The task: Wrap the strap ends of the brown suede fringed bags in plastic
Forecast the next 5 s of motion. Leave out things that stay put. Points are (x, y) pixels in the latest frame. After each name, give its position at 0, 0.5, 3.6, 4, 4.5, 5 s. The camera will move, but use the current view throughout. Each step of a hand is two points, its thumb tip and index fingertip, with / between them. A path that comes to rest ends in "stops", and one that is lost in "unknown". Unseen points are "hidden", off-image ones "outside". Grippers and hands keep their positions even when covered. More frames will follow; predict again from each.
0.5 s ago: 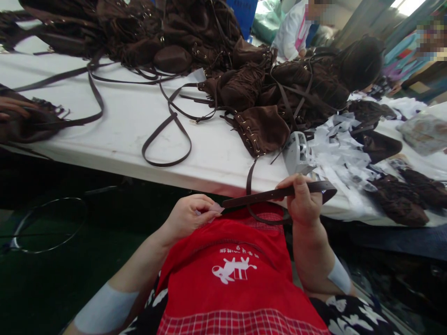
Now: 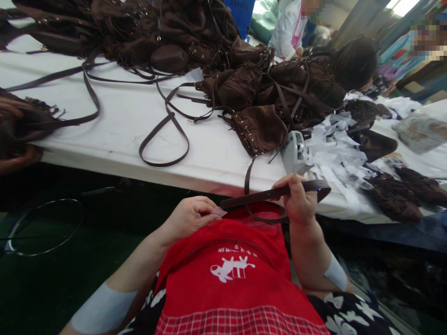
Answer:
brown suede drawstring bag with strap: (258, 130) (259, 130) (268, 129) (261, 133) (257, 138) (254, 146)
translucent plastic strap sleeve: (219, 213) (221, 214) (206, 198) (215, 193) (222, 182) (214, 197)
left hand: (221, 215)/(222, 217) (221, 217)/(222, 220) (205, 193)/(208, 194) (213, 191)/(215, 197) (221, 179)/(218, 188) (214, 194)/(214, 200)
right hand: (293, 176)/(277, 187) (288, 179)/(273, 190) (230, 171)/(215, 173) (222, 181)/(211, 183) (228, 173)/(220, 176) (231, 180)/(227, 183)

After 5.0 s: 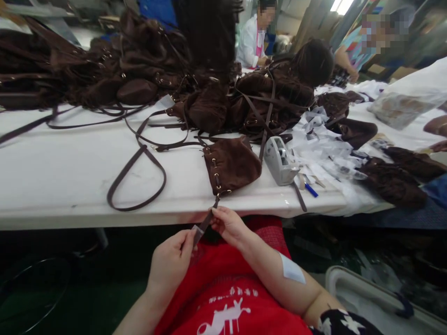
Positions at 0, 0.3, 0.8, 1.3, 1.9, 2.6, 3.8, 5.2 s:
brown suede drawstring bag with strap: (231, 166) (233, 165) (232, 164) (233, 163) (233, 161) (234, 159) (246, 178) (246, 177)
translucent plastic strap sleeve: (196, 235) (201, 227) (206, 216) (213, 207) (218, 200) (223, 197) (208, 230) (215, 230)
small blue lighter: (311, 190) (311, 190) (311, 190) (311, 190) (311, 190) (311, 190) (311, 206) (265, 233)
left hand: (194, 233)/(198, 237) (198, 224)/(201, 228) (203, 214)/(206, 220) (211, 204)/(212, 211) (217, 198)/(215, 207) (221, 192)/(220, 203) (243, 218)/(243, 221) (247, 222)/(244, 225)
right hand: (212, 210)/(210, 213) (213, 209)/(213, 213) (221, 199)/(217, 204) (217, 200)/(218, 209) (229, 190)/(228, 199) (227, 191)/(226, 196) (314, 204)/(306, 216) (264, 224)/(267, 241)

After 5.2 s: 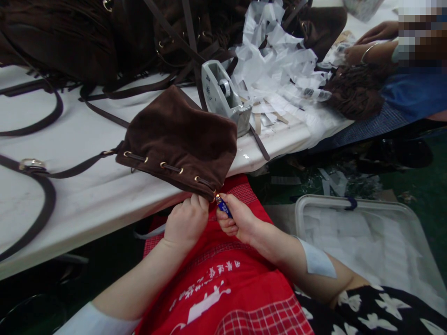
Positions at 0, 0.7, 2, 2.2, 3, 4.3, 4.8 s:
brown suede drawstring bag with strap: (180, 144) (181, 146) (160, 142) (140, 112) (89, 122) (97, 125) (114, 108)
translucent plastic strap sleeve: (154, 233) (145, 240) (166, 229) (157, 226) (184, 238) (151, 318) (100, 307)
small blue lighter: (223, 207) (250, 183) (269, 132) stops
left hand: (199, 202)/(200, 204) (198, 205)/(203, 204) (166, 247)/(171, 245) (148, 268)/(152, 276) (142, 293)/(159, 297) outside outside/(88, 280)
right hand: (221, 195)/(226, 215) (252, 170)/(244, 183) (169, 196)/(176, 201) (180, 144)/(187, 153) (138, 310)/(130, 282) (177, 311)/(194, 291) (150, 323)/(170, 294)

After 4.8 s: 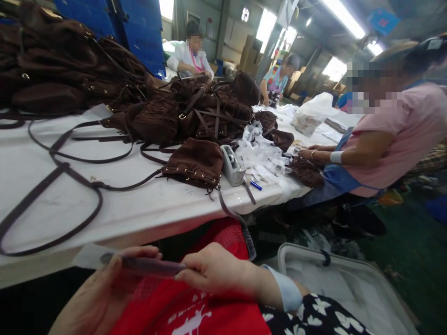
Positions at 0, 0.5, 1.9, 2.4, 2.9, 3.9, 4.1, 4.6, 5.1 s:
brown suede drawstring bag with strap: (196, 164) (191, 167) (195, 162) (197, 162) (197, 163) (189, 167) (188, 166) stops
translucent plastic strap sleeve: (150, 266) outside (242, 217) (248, 220) (174, 298) (174, 297) (167, 303) (174, 298) (172, 301)
left hand: (122, 254)/(141, 252) (78, 258)/(91, 272) unknown
right hand: (178, 282)/(183, 280) (163, 263)/(153, 245) (168, 231)/(177, 240) (166, 237)/(174, 238) (176, 229)/(178, 245) (176, 226)/(180, 231) (172, 235)/(181, 238) (177, 224)/(187, 240) (175, 240)/(178, 243)

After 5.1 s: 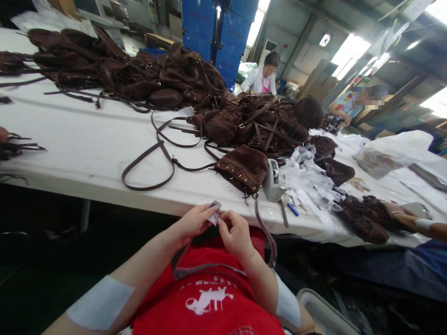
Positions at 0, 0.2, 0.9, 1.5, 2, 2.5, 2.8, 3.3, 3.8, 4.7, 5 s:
brown suede drawstring bag with strap: (242, 168) (242, 169) (243, 168) (248, 165) (251, 165) (246, 168) stops
translucent plastic strap sleeve: (205, 266) (206, 268) (208, 265) (282, 236) (220, 261) (220, 264) (221, 270) (227, 274) (275, 234) (224, 273) (228, 271)
left hand: (221, 206)/(219, 214) (220, 205)/(218, 217) (229, 214)/(227, 213) (218, 215)/(214, 208) (232, 217)/(225, 224) (230, 215)/(230, 213) (229, 214)/(225, 225) (228, 221)/(220, 239) (230, 213)/(224, 226) (229, 218)/(222, 228) (232, 219)/(228, 224)
right hand: (217, 221)/(218, 225) (219, 222)/(215, 223) (223, 209)/(225, 217) (220, 217)/(219, 217) (224, 220)/(225, 221) (222, 215)/(227, 228) (222, 221)/(220, 219) (220, 244)/(222, 231) (228, 222)/(225, 222) (223, 224)/(226, 223) (229, 217)/(228, 224)

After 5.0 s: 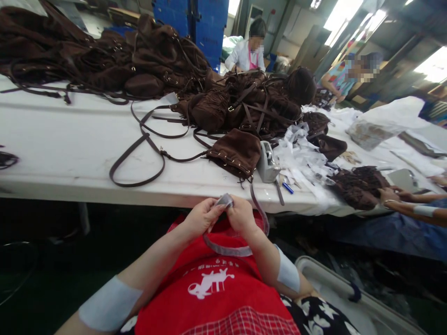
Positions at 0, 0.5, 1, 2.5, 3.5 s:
left hand: (226, 204)/(223, 209) (221, 203)/(222, 209) (221, 208)/(222, 217) (223, 202)/(222, 206) (220, 205)/(217, 222)
right hand: (223, 202)/(224, 209) (216, 205)/(219, 222) (212, 225)/(210, 210) (221, 201)/(222, 209) (212, 226)/(209, 208)

